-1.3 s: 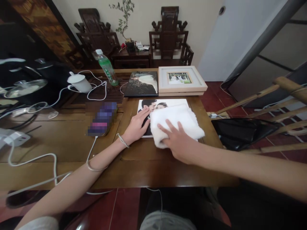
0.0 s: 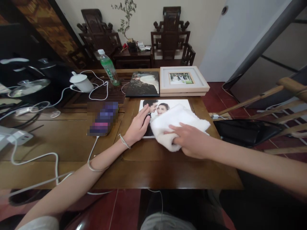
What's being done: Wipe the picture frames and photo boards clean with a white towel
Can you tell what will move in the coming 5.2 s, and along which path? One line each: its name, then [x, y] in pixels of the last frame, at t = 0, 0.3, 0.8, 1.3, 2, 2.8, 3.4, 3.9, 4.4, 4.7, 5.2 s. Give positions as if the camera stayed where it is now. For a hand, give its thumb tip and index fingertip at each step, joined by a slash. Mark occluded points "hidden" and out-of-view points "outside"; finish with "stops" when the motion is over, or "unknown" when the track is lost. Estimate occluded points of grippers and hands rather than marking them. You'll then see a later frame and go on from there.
white folded towel: [178, 125] [178, 103] [163, 99] [194, 116] [167, 114] [188, 99] [189, 134] [175, 102] [176, 124] [183, 121] [182, 110]
left hand: [151, 117]/[153, 107] [153, 120]/[156, 112] [153, 120]/[156, 113] [153, 120]/[155, 112] [149, 115]/[151, 106] [153, 120]/[154, 110] stops
right hand: [180, 143]/[171, 144] [175, 118]/[168, 117] [159, 110]/[154, 111] [193, 133]/[182, 131] [163, 130]/[153, 130] [187, 109]/[178, 109] [187, 156]/[172, 152] [170, 112]/[164, 112] [173, 144]/[161, 140] [183, 138]/[170, 137] [179, 127]/[170, 124]

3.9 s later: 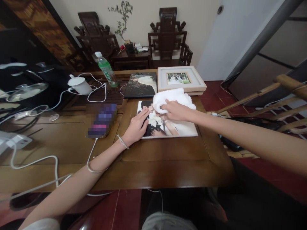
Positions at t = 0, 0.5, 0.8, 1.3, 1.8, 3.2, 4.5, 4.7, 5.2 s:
white folded towel: [173, 102] [174, 123] [180, 120] [180, 109] [178, 116] [155, 100] [177, 102] [177, 100] [184, 135]
right hand: [168, 112]/[162, 112] [172, 143]/[160, 140] [181, 137]/[168, 136] [177, 127]/[168, 124] [181, 134]/[169, 134] [144, 107]/[142, 108] [169, 112]/[166, 111] [170, 108]/[166, 108] [179, 158]/[168, 156]

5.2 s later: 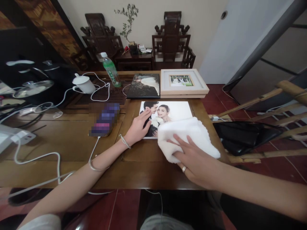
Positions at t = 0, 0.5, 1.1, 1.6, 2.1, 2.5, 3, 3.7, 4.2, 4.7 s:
white folded towel: [186, 137] [175, 105] [180, 132] [172, 109] [158, 115] [160, 111] [182, 106] [220, 98] [197, 102] [196, 113]
white wedding photo board with gold stand on the back: [168, 119] [168, 119] [168, 119] [168, 119] [168, 119] [175, 118] [171, 115] [167, 112] [164, 124] [163, 125]
left hand: [152, 121]/[154, 112] [152, 121]/[155, 112] [152, 121]/[154, 112] [149, 116]/[152, 108] [123, 107]/[128, 100] [122, 106]/[129, 102] [153, 117]/[159, 121] [136, 108]/[144, 111] [137, 109]/[141, 111] [140, 110]/[143, 113]
right hand: [180, 160]/[169, 158] [169, 118]/[162, 116] [180, 156]/[164, 150] [167, 125]/[157, 119] [153, 137]/[145, 133] [162, 128]/[150, 125] unknown

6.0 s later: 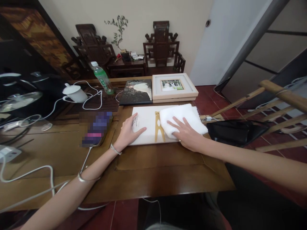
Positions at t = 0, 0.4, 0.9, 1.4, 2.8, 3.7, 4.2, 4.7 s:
white folded towel: [182, 120] [180, 119] [195, 103] [189, 103] [178, 108] [178, 108] [188, 136] [178, 107]
left hand: [145, 127]/[138, 114] [144, 128]/[141, 117] [144, 127]/[144, 119] [145, 127]/[144, 119] [144, 127]/[143, 117] stops
right hand: [184, 136]/[173, 136] [187, 133]/[173, 134] [196, 97]/[201, 96] [192, 114]/[186, 118] [180, 120]/[168, 120] [179, 118]/[169, 118] [193, 155]/[174, 154] [180, 119]/[169, 119]

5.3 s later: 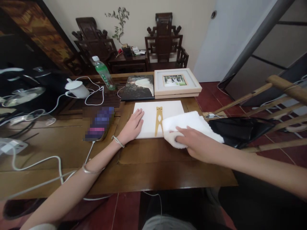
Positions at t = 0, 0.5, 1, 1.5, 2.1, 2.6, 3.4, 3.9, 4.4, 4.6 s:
white folded towel: [190, 129] [167, 109] [167, 122] [165, 117] [164, 107] [170, 130] [168, 133] [159, 109] [165, 120] [160, 106]
left hand: [144, 120]/[146, 112] [144, 120]/[145, 112] [143, 120]/[145, 112] [143, 120]/[144, 112] [143, 120]/[145, 112] [142, 120]/[145, 111] [143, 120]/[145, 111] [137, 113]/[140, 106] [143, 116]/[146, 111] [146, 119]/[149, 112]
right hand: [192, 144]/[176, 145] [168, 121]/[152, 118] [167, 138]/[150, 136] [163, 132]/[149, 129] [161, 120]/[148, 118] [164, 148]/[152, 146] [158, 151]/[149, 148] [151, 124]/[143, 121] [159, 131]/[152, 135] [156, 117]/[150, 117]

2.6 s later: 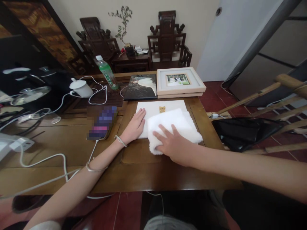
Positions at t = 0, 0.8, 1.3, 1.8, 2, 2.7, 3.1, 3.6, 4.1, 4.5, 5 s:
white folded towel: [173, 130] [171, 133] [161, 109] [168, 120] [163, 106] [184, 102] [196, 127] [183, 100] [198, 130] [187, 108] [191, 118]
left hand: [145, 120]/[148, 111] [145, 120]/[148, 111] [139, 112]/[143, 106] [146, 116]/[148, 111] [149, 119]/[151, 112] [147, 121]/[148, 113] stops
right hand: [167, 148]/[155, 146] [161, 151]/[152, 148] [154, 123]/[145, 120] [162, 131]/[155, 134] [159, 116]/[153, 117] [179, 103]/[173, 105] [201, 140]/[190, 143] [185, 105]/[177, 107] [207, 142]/[200, 146] [190, 112]/[187, 112] [196, 129]/[189, 133]

